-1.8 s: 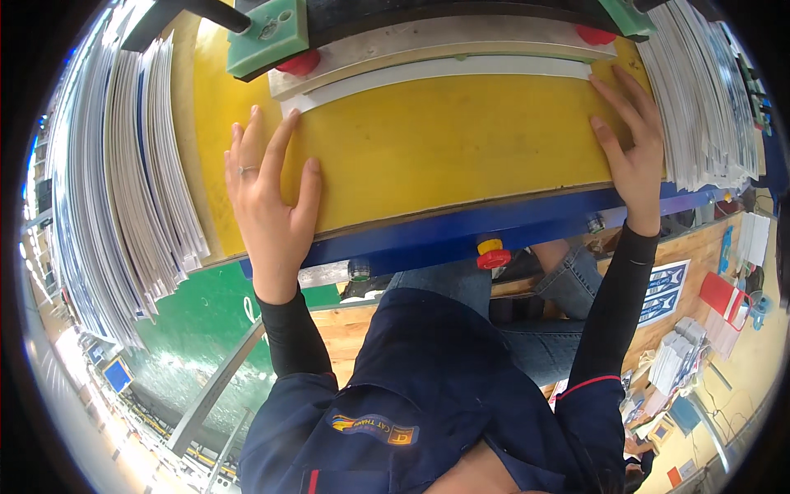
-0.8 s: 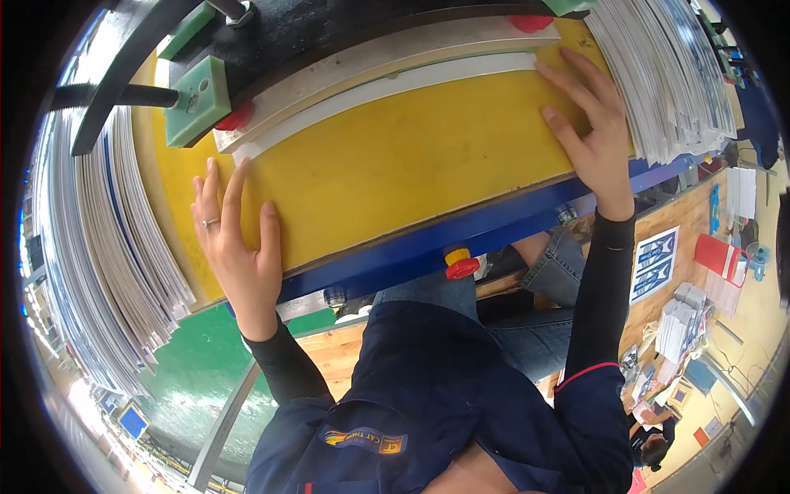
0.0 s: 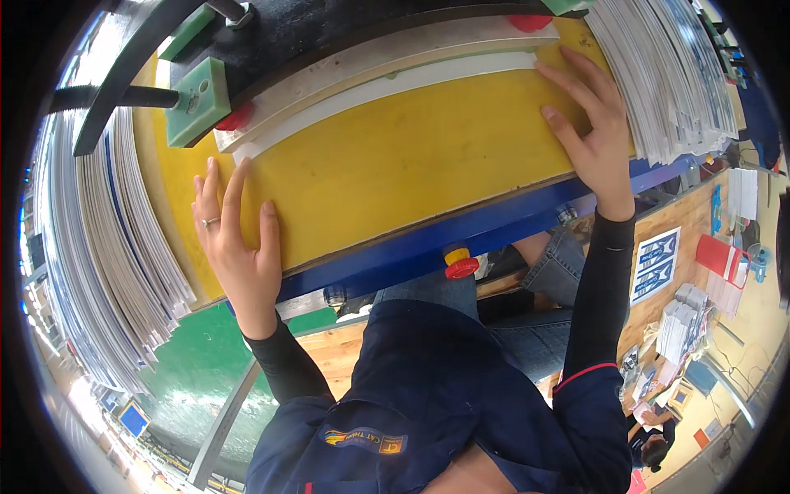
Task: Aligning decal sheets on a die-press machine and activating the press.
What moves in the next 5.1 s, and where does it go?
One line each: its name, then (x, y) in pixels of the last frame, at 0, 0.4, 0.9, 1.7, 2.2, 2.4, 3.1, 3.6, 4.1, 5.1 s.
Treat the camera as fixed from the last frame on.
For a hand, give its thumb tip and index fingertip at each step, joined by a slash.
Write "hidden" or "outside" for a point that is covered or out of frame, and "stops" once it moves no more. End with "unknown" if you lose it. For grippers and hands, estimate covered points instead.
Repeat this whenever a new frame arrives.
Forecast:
right hand: (548, 109)/(542, 69) (548, 109)/(542, 70) (550, 107)/(543, 69) (553, 105)/(544, 67) (548, 106)/(542, 69) (548, 107)/(542, 68) (550, 104)/(549, 61) (574, 209)/(583, 133) (565, 191)/(580, 126) outside

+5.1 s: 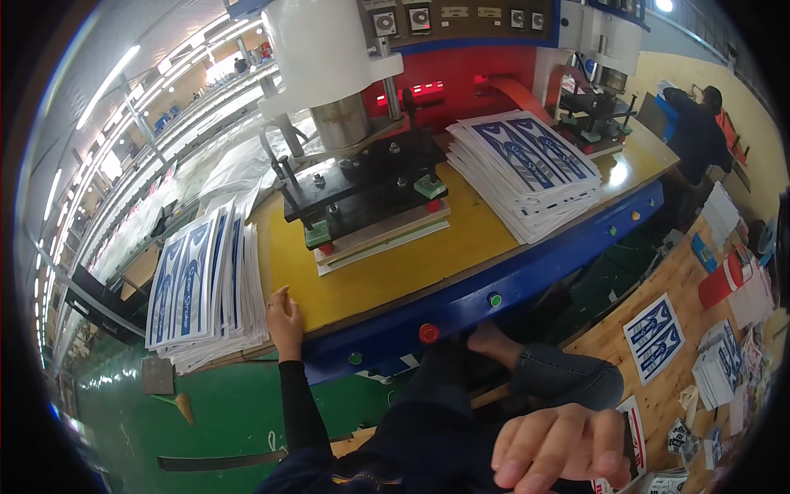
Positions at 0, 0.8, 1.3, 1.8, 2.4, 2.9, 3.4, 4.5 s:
left hand: (290, 302)/(285, 289) (290, 303)/(287, 290) (278, 295)/(275, 283) (272, 297)/(270, 285) stops
right hand: (620, 479)/(603, 461) (615, 487)/(602, 464) outside outside outside outside (569, 484)/(570, 486) (585, 477)/(579, 478)

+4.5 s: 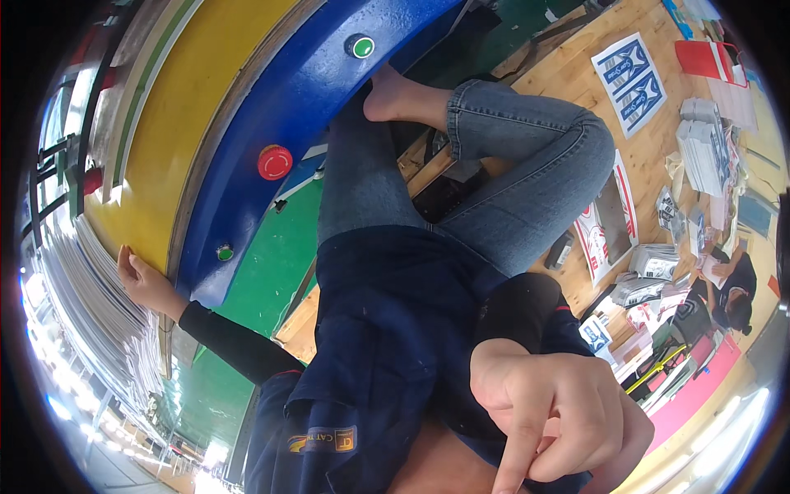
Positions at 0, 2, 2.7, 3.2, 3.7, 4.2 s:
right hand: outside/(579, 493) (584, 491)/(563, 487) (578, 481)/(572, 477) (581, 491)/(561, 488) outside outside

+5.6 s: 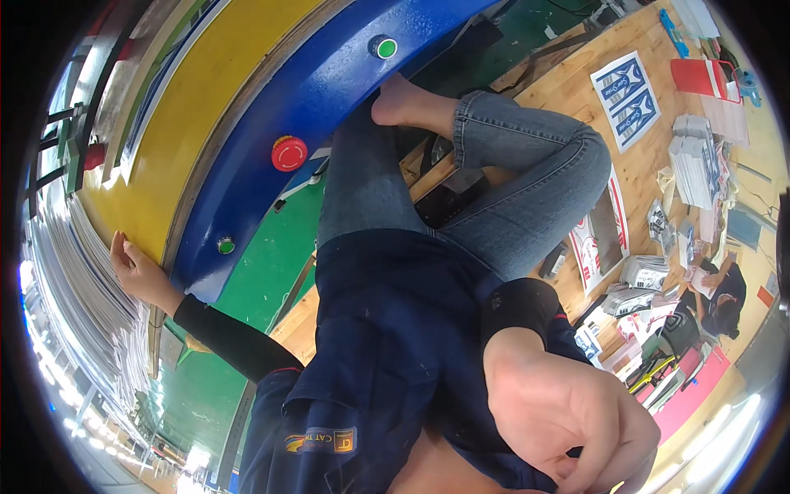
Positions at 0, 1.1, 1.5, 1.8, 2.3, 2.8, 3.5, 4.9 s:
left hand: (125, 247)/(117, 236) (462, 244)/(478, 232) (476, 251)/(490, 238) (477, 257)/(487, 246) (454, 288)/(470, 280) (451, 308)/(457, 294) (458, 299)/(468, 292) (454, 288)/(465, 282)
right hand: (590, 489)/outside (569, 206)/(541, 205) (583, 212)/(547, 209) (592, 226)/(542, 220) (494, 315)/(487, 280) (461, 323)/(472, 306) (487, 313)/(486, 297) (495, 288)/(485, 276)

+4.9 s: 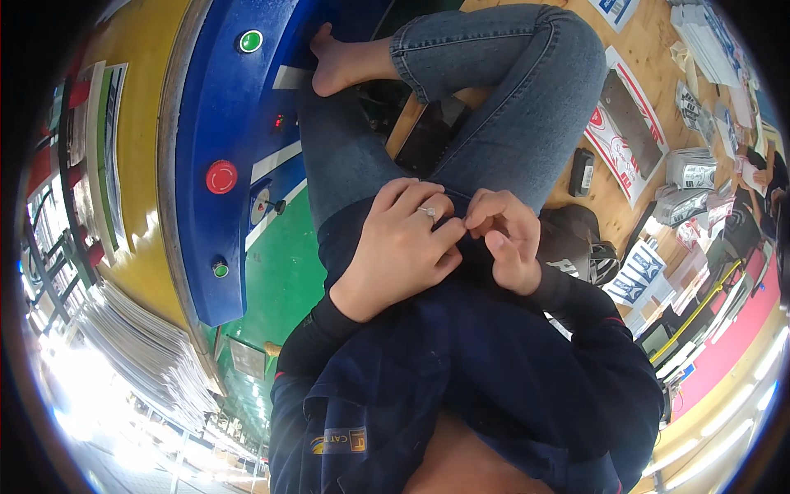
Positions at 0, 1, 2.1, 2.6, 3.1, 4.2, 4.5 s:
left hand: (443, 242)/(449, 232) (435, 230)/(432, 221) (417, 224)/(417, 210) (417, 247)/(417, 232) (421, 308)/(425, 289) (411, 296)/(401, 286) (398, 275)/(391, 260)
right hand: (481, 233)/(469, 221) (437, 232)/(437, 217) (441, 241)/(429, 222) (477, 279)/(448, 246) (478, 384)/(455, 342) (445, 380)/(430, 332) (429, 362)/(421, 310)

